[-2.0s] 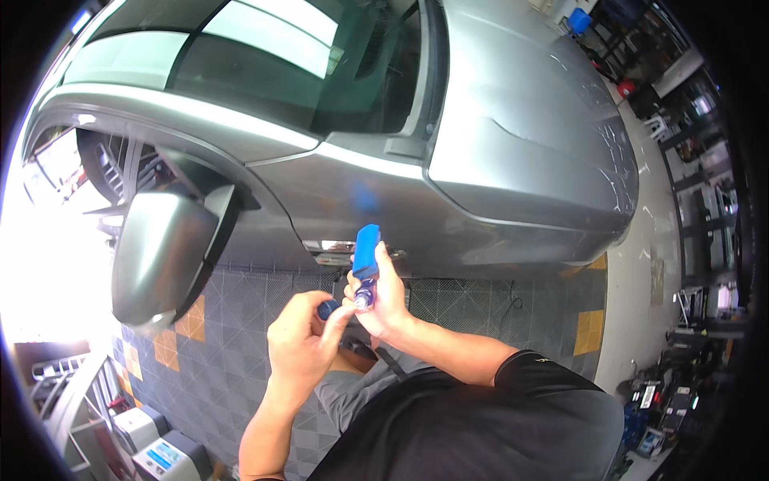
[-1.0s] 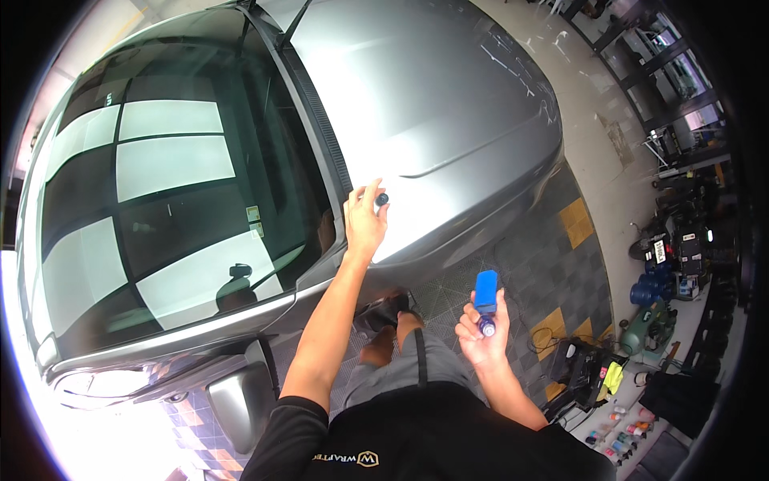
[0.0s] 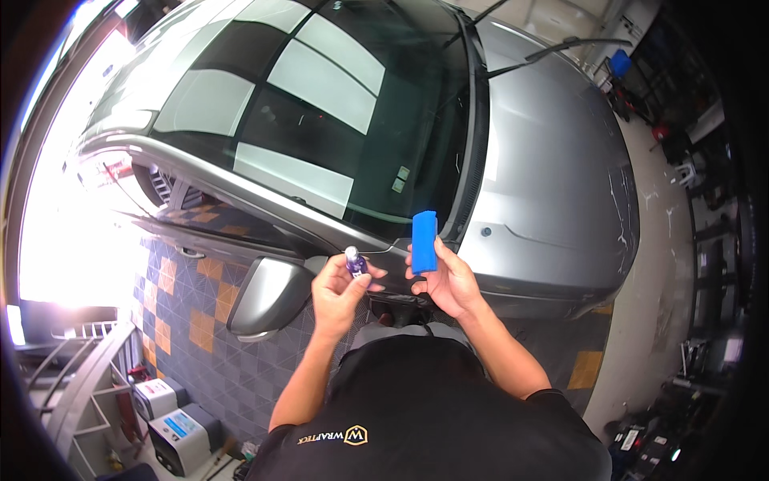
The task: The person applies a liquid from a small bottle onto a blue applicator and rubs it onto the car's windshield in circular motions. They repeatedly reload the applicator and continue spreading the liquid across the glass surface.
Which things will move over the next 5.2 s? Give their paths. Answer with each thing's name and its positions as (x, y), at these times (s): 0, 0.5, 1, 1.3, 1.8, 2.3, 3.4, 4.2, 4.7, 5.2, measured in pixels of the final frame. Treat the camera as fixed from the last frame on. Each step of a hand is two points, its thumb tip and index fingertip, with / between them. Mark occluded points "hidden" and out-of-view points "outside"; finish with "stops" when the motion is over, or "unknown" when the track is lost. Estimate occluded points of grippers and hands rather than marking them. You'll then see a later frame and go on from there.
blue applicator block: (424, 242) (380, 227) (369, 220) (366, 214) (370, 207) (368, 208) (363, 214) (375, 212) (371, 205) (366, 207)
small purple bottle: (357, 263) (329, 223) (323, 200) (322, 189) (334, 194) (337, 207) (322, 166) (342, 199) (343, 203) (325, 171)
left hand: (366, 273)/(364, 256) (338, 233)/(332, 205) (332, 214)/(326, 182) (333, 201)/(329, 171) (347, 213)/(340, 184) (347, 225)/(342, 195) (333, 186)/(329, 158) (350, 222)/(348, 189) (351, 226)/(350, 192) (339, 189)/(333, 159)
right hand: (442, 236)/(413, 245) (402, 218)/(376, 209) (389, 207)/(364, 203) (383, 202)/(360, 197) (384, 193)/(360, 192) (383, 195)/(358, 195) (386, 200)/(357, 199) (386, 192)/(357, 195) stops

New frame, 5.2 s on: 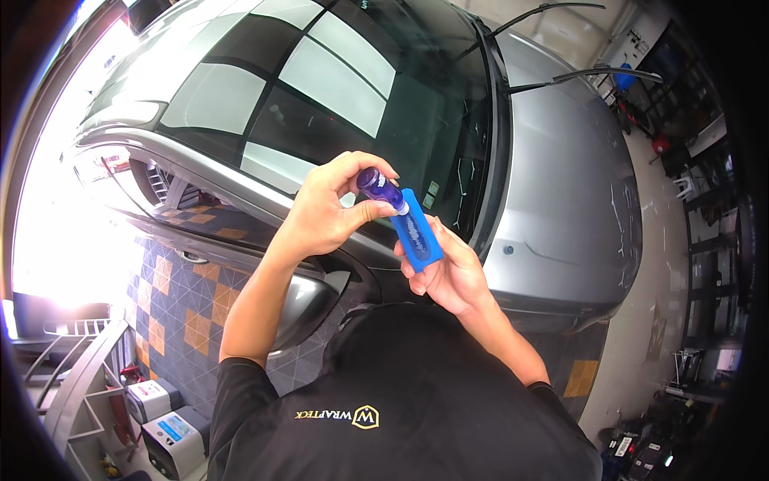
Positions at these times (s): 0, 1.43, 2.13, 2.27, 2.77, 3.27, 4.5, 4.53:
blue applicator block: (417, 231) (494, 108) (479, 89) (450, 49) (474, 77) (496, 108) (497, 129) (490, 121)
small purple bottle: (382, 190) (192, 158) (192, 185) (198, 179) (200, 178) (203, 172) stops
left hand: (397, 213)/(391, 177) (196, 156)/(191, 148) (201, 179)/(186, 176) (208, 176)/(190, 174) (208, 173)/(191, 174) (211, 169)/(196, 166) stops
right hand: (443, 218)/(409, 216) (501, 108)/(493, 111) (483, 84)/(490, 89) (445, 50)/(453, 53) outside (490, 105)/(497, 109) (491, 128)/(499, 134) (482, 118)/(491, 124)

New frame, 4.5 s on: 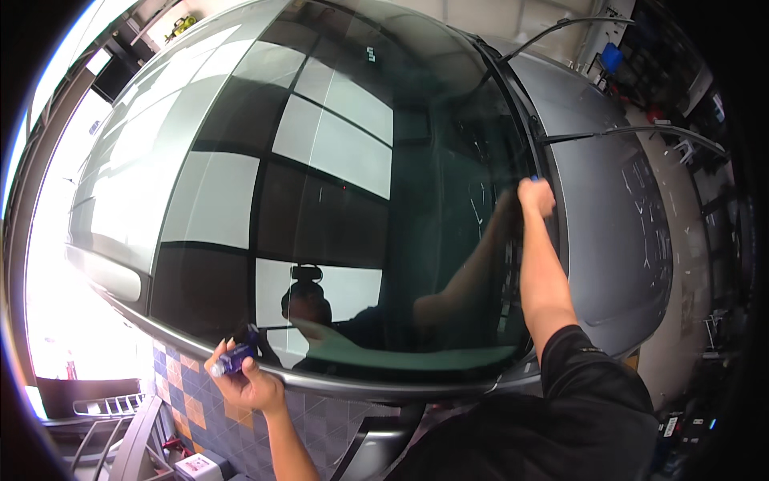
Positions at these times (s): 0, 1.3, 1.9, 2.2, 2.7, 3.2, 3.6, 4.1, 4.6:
blue applicator block: (535, 180) (527, 182) (200, 156) (484, 149) (402, 137) (403, 151) (532, 229) (301, 213) (540, 244)
small purple bottle: (234, 358) (228, 340) (233, 334) (218, 342) (224, 327) (211, 331) (211, 332) (224, 331) (220, 338)
left hand: (243, 361)/(219, 344) (244, 332)/(222, 324) (250, 323)/(230, 319) (233, 334)/(217, 327) (237, 325)/(221, 318) (226, 320)/(212, 311) (226, 326)/(211, 318) (240, 324)/(223, 319) (241, 330)/(222, 322)
right hand: (527, 179)/(534, 182) (520, 181)/(527, 181) (210, 173)/(218, 152) (478, 159)/(487, 156) (401, 162)/(407, 154) (404, 168)/(415, 155) (523, 231)/(532, 230) (315, 233)/(314, 213) (536, 248)/(543, 245)

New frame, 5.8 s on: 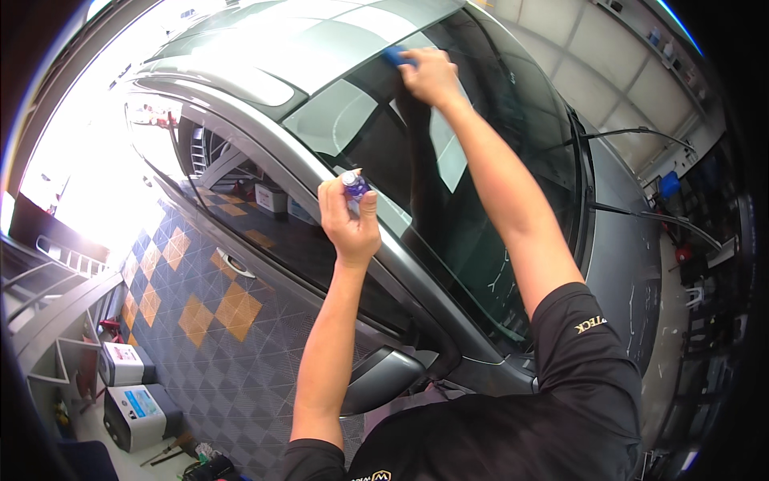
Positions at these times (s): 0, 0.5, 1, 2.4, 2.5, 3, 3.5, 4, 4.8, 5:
blue applicator block: (400, 58) (407, 182) (504, 299) (537, 275) (549, 289) (445, 171) (463, 148) (564, 241) (570, 215) (561, 186)
small purple bottle: (356, 186) (338, 180) (314, 173) (313, 172) (318, 173) (306, 179) (319, 182) (312, 197) (313, 205) (313, 206)
left hand: (374, 188)/(354, 175) (359, 179)/(342, 168) (330, 172)/(324, 163) (327, 173)/(313, 162) (335, 173)/(318, 162) (316, 177)/(307, 166) (332, 186)/(319, 174) (319, 197)/(307, 185) (320, 208)/(305, 191) (325, 209)/(305, 193)
right hand: (388, 73)/(387, 59) (422, 204)/(413, 185) (492, 305)/(507, 299) (524, 280)/(532, 275) (540, 288)/(546, 286) (445, 200)/(450, 191) (453, 166)/(462, 164) (556, 239)/(560, 241) (561, 208)/(563, 211) (553, 188)/(557, 195)

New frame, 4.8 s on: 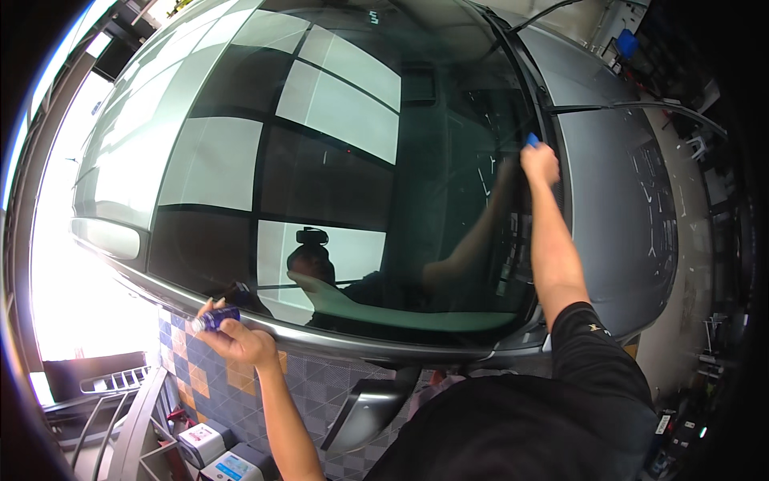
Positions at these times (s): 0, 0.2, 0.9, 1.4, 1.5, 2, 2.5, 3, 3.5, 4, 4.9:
blue applicator block: (533, 142) (508, 111) (535, 123) (233, 90) (356, 48) (398, 21) (515, 93) (294, 12) (252, 44) (266, 34) (223, 89)
small purple bottle: (215, 320) (215, 323) (212, 333) (208, 321) (206, 322) (215, 333) (218, 333) (232, 325) (238, 317) (247, 302) (240, 316)
left hand: (217, 326)/(207, 305) (221, 327)/(207, 307) (215, 339)/(202, 319) (210, 321)/(198, 307) (210, 326)/(197, 311) (219, 336)/(202, 323) (224, 340)/(207, 322) (245, 326)/(224, 309) (253, 314)/(234, 296) (258, 301)/(237, 288) (254, 310)/(233, 299)
right hand: (518, 139)/(523, 139) (499, 118)/(509, 123) (526, 121)/(533, 124) (262, 105)/(264, 89) (366, 72)/(372, 65) (397, 38)/(406, 36) (505, 97)/(511, 99) (308, 19)/(311, 9) (264, 55)/(256, 48) (267, 44)/(257, 38) (246, 98)/(233, 92)

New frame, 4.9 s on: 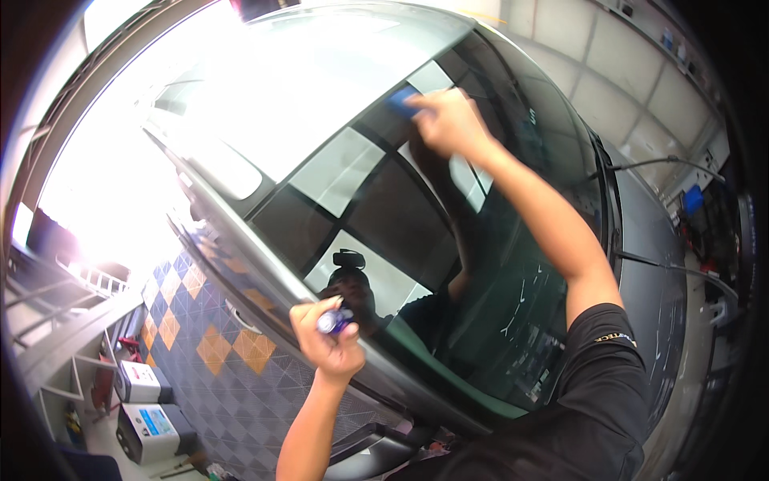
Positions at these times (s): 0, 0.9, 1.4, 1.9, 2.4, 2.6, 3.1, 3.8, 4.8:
blue applicator block: (406, 102) (348, 297) (299, 188) (460, 305) (505, 336) (531, 380) (565, 419) (565, 430) (531, 410)
small purple bottle: (335, 321) (299, 320) (322, 310) (299, 308) (329, 302) (489, 372) (576, 408) (581, 421) (274, 256)
left hand: (359, 323)/(331, 300) (314, 327)/(308, 300) (326, 319)/(319, 290) (312, 314)/(307, 293) (355, 309)/(335, 288) (489, 378)/(494, 360) (562, 410)/(586, 404) (566, 423)/(593, 416) (292, 260)/(283, 244)
right hand: (422, 125)/(413, 111) (377, 322)/(361, 301) (308, 218)/(304, 198) (451, 322)/(470, 312) (493, 345)/(505, 330) (538, 390)/(535, 369) (579, 428)/(569, 403) (580, 436)/(569, 415) (528, 413)/(544, 399)

